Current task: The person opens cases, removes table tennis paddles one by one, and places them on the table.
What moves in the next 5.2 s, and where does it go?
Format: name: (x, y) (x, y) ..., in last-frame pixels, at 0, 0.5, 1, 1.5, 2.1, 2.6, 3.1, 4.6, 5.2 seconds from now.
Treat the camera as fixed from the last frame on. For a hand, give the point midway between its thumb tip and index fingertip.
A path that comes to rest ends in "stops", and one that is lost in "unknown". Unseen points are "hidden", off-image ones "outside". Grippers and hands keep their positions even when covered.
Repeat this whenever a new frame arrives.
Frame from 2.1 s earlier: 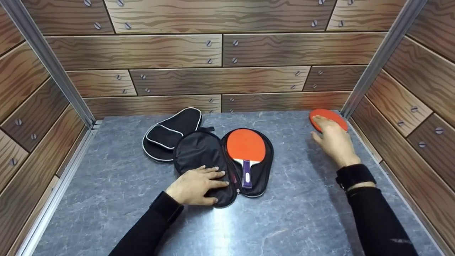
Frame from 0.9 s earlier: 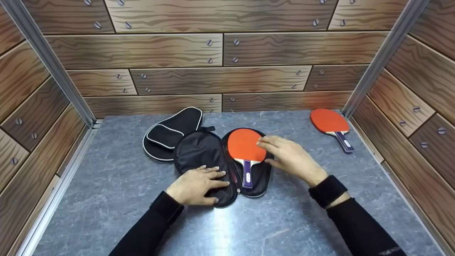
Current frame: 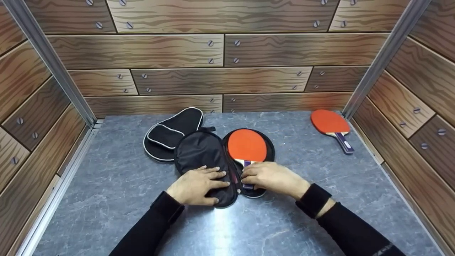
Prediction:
red table tennis paddle: (247, 151) (247, 151) (248, 151) (249, 149) (252, 141) (254, 132) (266, 118) (291, 122) (297, 123)
right hand: (253, 186) (251, 184) (250, 183) (256, 179) (262, 162) (275, 145) (290, 134) (307, 135) (306, 140)

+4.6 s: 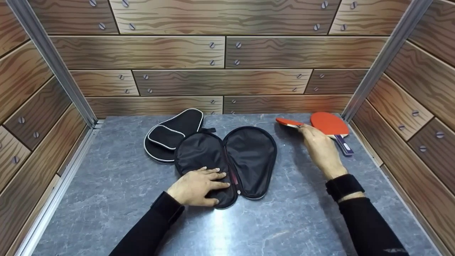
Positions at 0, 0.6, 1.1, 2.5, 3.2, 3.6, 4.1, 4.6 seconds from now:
right hand: (307, 136) (306, 142) (303, 146) (292, 150) (269, 167) (268, 171) stops

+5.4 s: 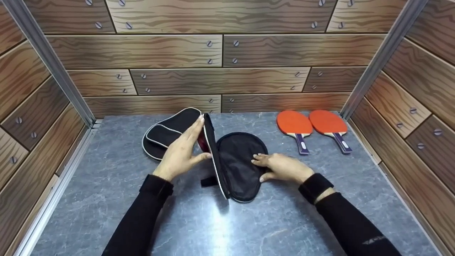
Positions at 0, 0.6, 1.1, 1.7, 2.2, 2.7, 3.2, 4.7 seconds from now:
maroon paddle case with black lining: (229, 161) (230, 161) (234, 160) (238, 164) (237, 165) (237, 165) (237, 165) (249, 143)
left hand: (215, 141) (228, 145) (241, 143) (255, 149) (255, 154) (242, 156) (227, 157) (207, 157)
right hand: (262, 173) (257, 175) (262, 174) (276, 167) (276, 165) (265, 170) (247, 183) (253, 170)

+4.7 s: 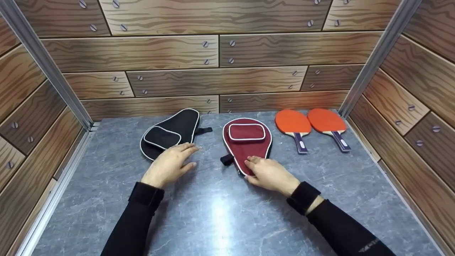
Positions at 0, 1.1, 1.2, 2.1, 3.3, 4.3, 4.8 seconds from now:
maroon paddle case with black lining: (247, 144) (254, 132) stops
black paddle case with white trim: (169, 136) (169, 136) (169, 136) (169, 136) (178, 154) (183, 162) (184, 165)
left hand: (205, 158) (200, 155) (198, 152) (174, 142) (188, 161) (196, 167) (198, 169)
right hand: (252, 171) (261, 158) (261, 158) unknown

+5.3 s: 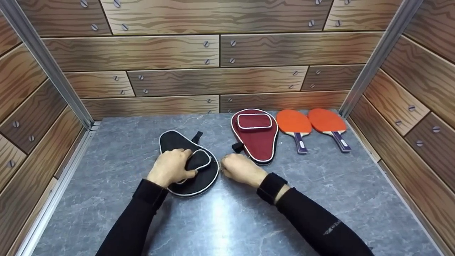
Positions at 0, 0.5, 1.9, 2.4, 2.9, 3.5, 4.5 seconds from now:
black paddle case with white trim: (188, 165) (190, 162) (193, 165) (194, 164) (194, 164) (194, 163) (194, 156)
left hand: (199, 167) (202, 163) (210, 173) (205, 166) (197, 172) (197, 171) (199, 163)
right hand: (233, 173) (232, 179) (241, 167) (242, 164) (241, 164) (242, 165) (239, 171)

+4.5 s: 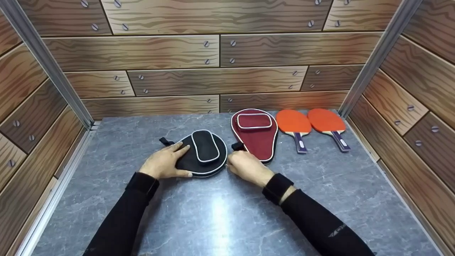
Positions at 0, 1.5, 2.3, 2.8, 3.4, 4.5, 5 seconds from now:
black paddle case with white trim: (194, 156) (196, 156) (201, 165) (199, 167) (195, 174) (193, 165) (192, 161)
left hand: (199, 162) (197, 170) (206, 184) (206, 169) (210, 172) (207, 160) (207, 154)
right hand: (239, 170) (240, 164) (245, 157) (241, 155) (234, 156) (229, 161) (226, 165)

